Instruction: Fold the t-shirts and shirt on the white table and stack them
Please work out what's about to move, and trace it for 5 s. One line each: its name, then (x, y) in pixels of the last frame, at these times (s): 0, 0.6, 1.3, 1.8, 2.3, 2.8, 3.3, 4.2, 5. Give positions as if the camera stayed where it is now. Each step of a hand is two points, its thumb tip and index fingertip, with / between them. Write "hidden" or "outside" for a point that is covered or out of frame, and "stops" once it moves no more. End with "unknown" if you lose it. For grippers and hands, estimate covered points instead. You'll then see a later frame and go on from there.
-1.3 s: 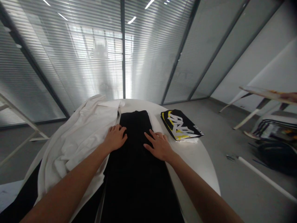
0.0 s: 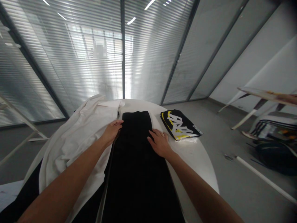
plain black t-shirt: (138, 165) (138, 164) (136, 157) (137, 159) (137, 159) (137, 162) (138, 165) stops
left hand: (124, 126)/(124, 122) (125, 123)/(124, 125) (123, 122)/(121, 114) (124, 123)/(123, 117) (124, 124)/(124, 118) (122, 127)/(122, 126) (121, 133)/(125, 135) (125, 135)/(130, 134) (133, 139)/(136, 131)
right hand: (149, 137)/(149, 131) (154, 133)/(152, 125) (148, 119)/(150, 119) (151, 122)/(151, 118) (148, 120)/(147, 114) (154, 124)/(150, 122) (156, 127)/(153, 127) (145, 139)/(152, 143) (138, 136)/(143, 141)

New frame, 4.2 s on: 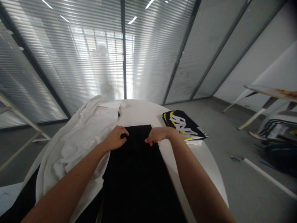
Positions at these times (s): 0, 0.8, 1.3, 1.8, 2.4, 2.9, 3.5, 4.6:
plain black t-shirt: (138, 172) (139, 172) (139, 171) (138, 170) (139, 169) (140, 164) (141, 167) (142, 171)
left hand: (125, 137)/(130, 136) (134, 142)/(136, 133) (121, 128)/(118, 123) (121, 126)/(120, 120) (120, 132)/(119, 132) (119, 124)/(117, 120) (118, 128)/(119, 124) (122, 128)/(123, 127)
right hand: (146, 142)/(153, 146) (139, 139)/(143, 144) (149, 126)/(150, 126) (149, 125)/(148, 125) (147, 123)/(147, 120) (152, 115)/(152, 115) (158, 120)/(152, 117) (153, 121)/(155, 124)

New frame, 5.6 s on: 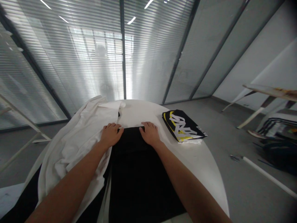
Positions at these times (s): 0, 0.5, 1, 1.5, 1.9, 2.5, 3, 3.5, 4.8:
plain black t-shirt: (141, 172) (144, 173) (143, 163) (143, 163) (142, 167) (140, 167) (139, 150) (140, 151) (138, 160)
left hand: (122, 128)/(121, 128) (128, 134)/(122, 136) (123, 128)/(120, 126) (126, 131)/(120, 123) (125, 135)/(124, 132) (123, 136)/(122, 131) (121, 132)/(119, 126) (120, 140)/(117, 138) (130, 138)/(131, 133)
right hand: (142, 128)/(141, 123) (158, 137)/(161, 133) (155, 132)/(156, 125) (155, 133)/(157, 122) (157, 133)/(158, 126) (157, 135)/(154, 131) (158, 130)/(158, 126) (161, 136)/(161, 135) (149, 139)/(147, 132)

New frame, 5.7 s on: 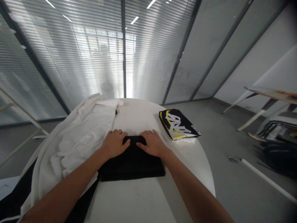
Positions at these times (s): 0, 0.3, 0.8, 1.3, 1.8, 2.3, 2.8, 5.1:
plain black t-shirt: (133, 160) (131, 160) (128, 159) (126, 149) (128, 147) (161, 108) (178, 122) (173, 119)
left hand: (129, 140)/(128, 136) (123, 136)/(120, 142) (119, 134)/(118, 137) (116, 125)/(115, 128) (110, 124)/(111, 124) (108, 127)/(110, 124) (110, 127)/(110, 125) unknown
right hand: (137, 143)/(139, 137) (139, 140)/(139, 136) (143, 135)/(143, 139) (145, 132)/(143, 131) (148, 129)/(147, 130) (178, 95)/(179, 94) (191, 127)/(196, 127) (133, 134)/(135, 127)

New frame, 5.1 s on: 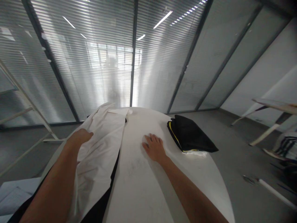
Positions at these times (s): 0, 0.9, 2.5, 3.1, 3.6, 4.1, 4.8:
white shirt: hidden hidden (100, 142) (115, 142) (116, 147) (118, 151) (122, 174)
right hand: (144, 143)/(146, 136) (144, 143)/(146, 136) (144, 143)/(143, 141) (174, 154)/(168, 152) (172, 152)/(167, 150) (152, 172)/(150, 173) (146, 156)/(147, 147)

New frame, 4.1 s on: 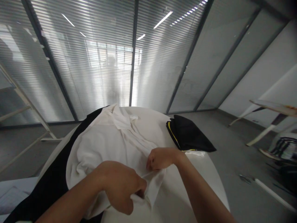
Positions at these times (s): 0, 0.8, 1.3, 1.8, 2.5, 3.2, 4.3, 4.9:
white shirt: (117, 150) (121, 174) (123, 167) (126, 166) (124, 163) (129, 161) (127, 157) (129, 153)
left hand: (129, 210)/(142, 201) (137, 161)/(140, 157) (130, 145)/(132, 141) (131, 145)/(134, 139) (131, 144)/(134, 139) (131, 143)/(135, 138) (117, 137)/(117, 140) (108, 114)/(106, 116)
right hand: (151, 171)/(150, 172) (145, 155)/(146, 147) (142, 143)/(140, 139) (162, 140)/(164, 139) (142, 120)/(142, 120) (139, 128)/(141, 120) (145, 128)/(148, 124) (146, 128)/(148, 123)

